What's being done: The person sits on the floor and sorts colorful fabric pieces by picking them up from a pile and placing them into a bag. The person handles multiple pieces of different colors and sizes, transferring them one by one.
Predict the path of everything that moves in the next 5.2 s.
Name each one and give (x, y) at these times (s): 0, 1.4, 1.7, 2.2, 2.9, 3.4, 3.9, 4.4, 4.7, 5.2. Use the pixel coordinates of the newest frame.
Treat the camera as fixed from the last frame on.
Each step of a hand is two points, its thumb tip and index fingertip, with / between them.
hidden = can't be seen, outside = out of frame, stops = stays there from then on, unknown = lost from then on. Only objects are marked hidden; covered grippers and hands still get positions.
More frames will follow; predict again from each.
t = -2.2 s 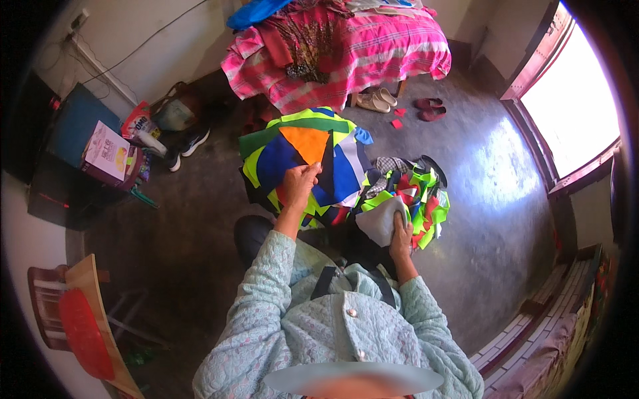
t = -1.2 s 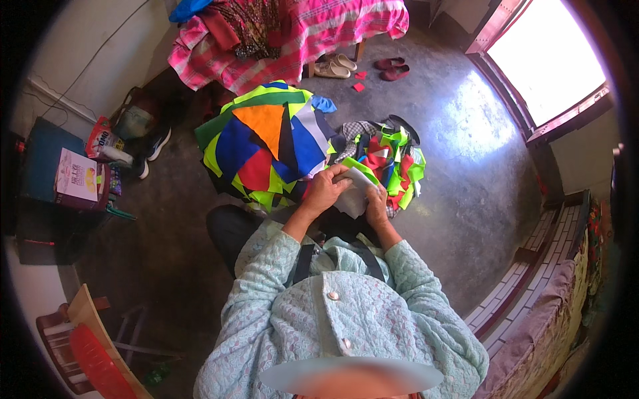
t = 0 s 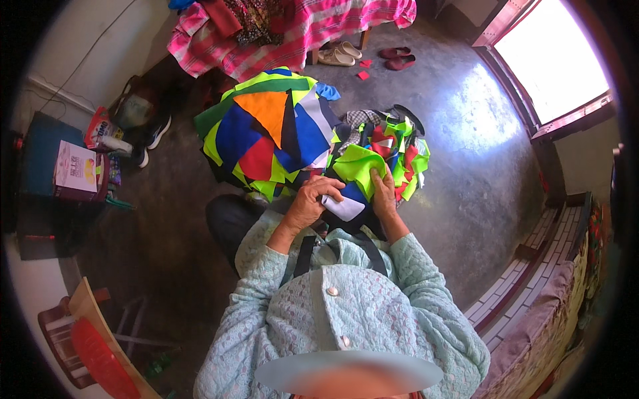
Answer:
long grey fabric strip: (344, 207) (348, 205) (338, 198) (312, 180) (297, 154) (271, 108) (271, 127) (274, 123) (283, 121) (289, 122)
dark blue fabric piece: (353, 192) hidden (368, 175) (381, 180) (366, 183) stops
large neon yellow fabric triangle: (359, 167) (350, 171) (362, 152) (375, 155) (356, 165) stops
left hand: (332, 200)/(339, 198) (340, 204)/(344, 205) (327, 206)/(331, 206) (273, 185)/(275, 190) (272, 128)/(279, 139) (234, 105)/(237, 108) (226, 153)/(223, 153) (243, 138)/(236, 141) (262, 143)/(257, 145) (273, 140)/(268, 124)
right hand: (373, 169)/(371, 158) (360, 191)/(359, 179) (376, 170)/(376, 164) (394, 175)/(394, 171) (376, 183)/(383, 172) stops

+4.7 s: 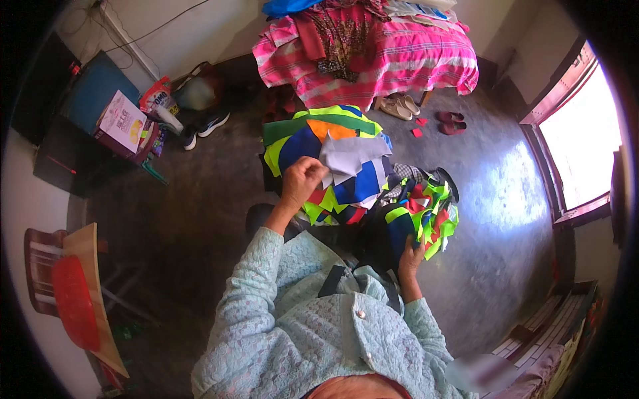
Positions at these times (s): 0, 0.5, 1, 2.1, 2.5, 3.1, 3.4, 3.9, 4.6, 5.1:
long grey fabric strip: (349, 156) (353, 158) (353, 154) (331, 161) (318, 165) (334, 162) (335, 159) (337, 160) (338, 156) (324, 157)
left hand: (325, 169)/(319, 169) (334, 169)/(335, 154) (330, 153)/(328, 144) (284, 134)/(279, 130) (252, 163)/(243, 157) (346, 178)/(340, 167) (347, 172)/(339, 168) (341, 163)/(334, 163) (352, 168)/(343, 165) (283, 143)/(283, 144)

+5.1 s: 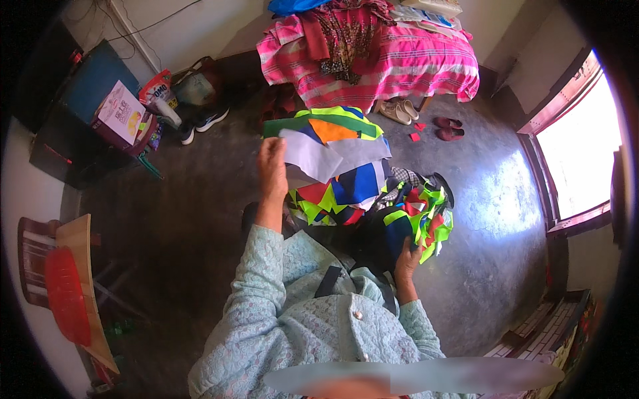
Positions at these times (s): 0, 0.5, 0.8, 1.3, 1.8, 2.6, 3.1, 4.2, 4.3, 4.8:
long grey fabric strip: (324, 157) (311, 162) (312, 164) (333, 160) stops
dark blue fabric piece: (398, 233) (399, 234) (399, 233) (401, 233) (401, 238) (396, 252) (387, 236) (302, 133) (303, 133) (306, 139)
large neon yellow fabric triangle: (394, 216) (395, 216) (396, 217) (397, 217) (401, 218) (398, 218) (407, 235) (403, 233) stops
left hand: (284, 141)/(284, 142) (235, 165)/(236, 165) (238, 173)/(236, 174) (316, 180)/(309, 172) (379, 236)/(378, 225) (384, 242)/(385, 234) (377, 222)/(377, 222) (326, 158)/(315, 135) (328, 161)/(317, 136) (367, 194)/(365, 180)
right hand: (408, 237)/(412, 233) (410, 237)/(412, 233) (410, 238)/(414, 233) (411, 239)/(414, 234) (407, 240)/(410, 231) (400, 236)/(398, 227) (420, 236)/(418, 232) (413, 236)/(412, 231) (414, 236)/(414, 232) (405, 239)/(408, 231)

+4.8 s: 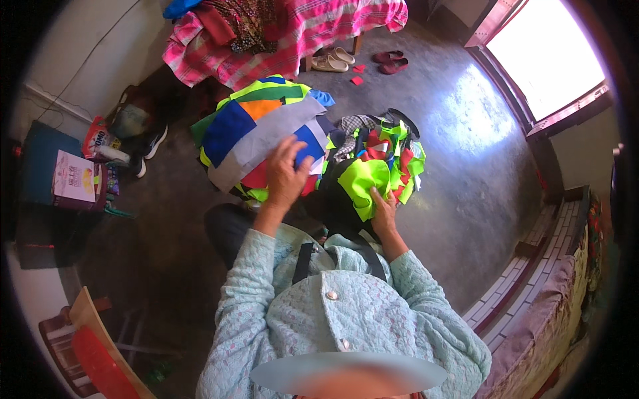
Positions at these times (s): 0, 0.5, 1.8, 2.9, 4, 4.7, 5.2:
large neon yellow fabric triangle: (363, 183) (366, 182) (315, 174) (262, 113) (259, 113) (253, 118) (253, 118)
smaller neon yellow fabric piece: hidden hidden (353, 209) (353, 209) (354, 211) (358, 209) (366, 197)
left hand: (310, 159)/(303, 145) (348, 177)/(334, 163) (298, 169)/(300, 160) (247, 121)/(227, 109) (237, 122)/(221, 111) (337, 196)/(334, 185) (350, 211)/(344, 202)
right hand: (372, 189)/(373, 179) (361, 195)/(365, 183) (357, 207)/(365, 188) (357, 205)/(359, 195) (360, 202)/(361, 196) (381, 194)/(381, 190) (391, 190)/(388, 181)

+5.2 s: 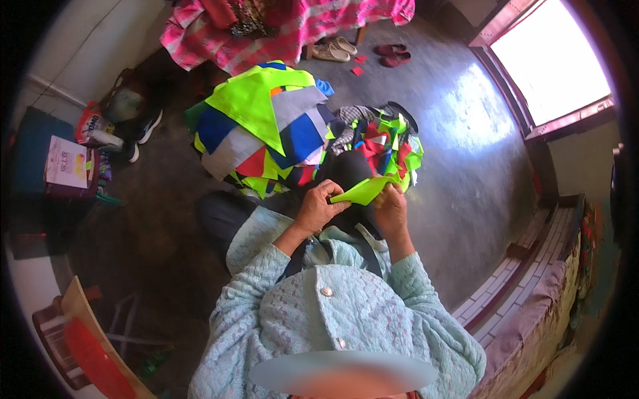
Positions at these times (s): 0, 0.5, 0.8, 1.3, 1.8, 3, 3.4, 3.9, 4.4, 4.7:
smaller neon yellow fabric piece: (364, 191) (305, 65) (268, 76) (276, 81) stops
bunch of grey, blue and neon fabric scraps: hidden hidden hidden hidden hidden hidden (380, 173) (401, 160) (423, 137) (427, 131)
left hand: (347, 204)/(342, 195) (275, 70)/(273, 57) (227, 92)/(231, 83) (286, 96)/(280, 81) (281, 100)/(276, 84) (275, 104)/(272, 89) (277, 104)/(270, 92) (276, 103)/(274, 88) stops
right hand: (390, 184)/(387, 175) (337, 86)/(344, 71) (291, 129)/(291, 105) (290, 140)/(291, 115) (309, 144)/(310, 122) (375, 171)/(396, 170) (371, 178)/(380, 173) (390, 164)/(396, 168) (424, 145)/(425, 148) (432, 141)/(437, 133)

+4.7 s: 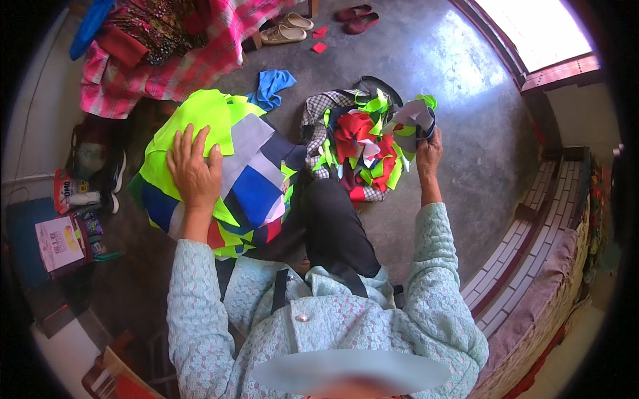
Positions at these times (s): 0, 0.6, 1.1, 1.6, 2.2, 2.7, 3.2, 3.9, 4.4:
bunch of grey, blue and neon fabric scraps: (414, 120) (431, 122) (350, 211) (321, 232) (322, 233) (324, 241) (325, 241) (320, 236) (334, 226)
left hand: (216, 148)/(206, 129) (216, 144)/(206, 127) (216, 142)/(199, 124) (215, 141)/(198, 126) (309, 223)/(302, 219) (296, 229)/(296, 232) (307, 223)/(304, 215) (275, 220)/(276, 213) (276, 226)/(280, 213)
right hand: (422, 131)/(426, 119) (451, 127)/(446, 119) (360, 219)/(356, 203) (333, 246)/(321, 235) (332, 244)/(324, 235) (336, 257)/(336, 248) (338, 256)/(335, 248) (344, 249)/(350, 245) (380, 231)/(383, 220)

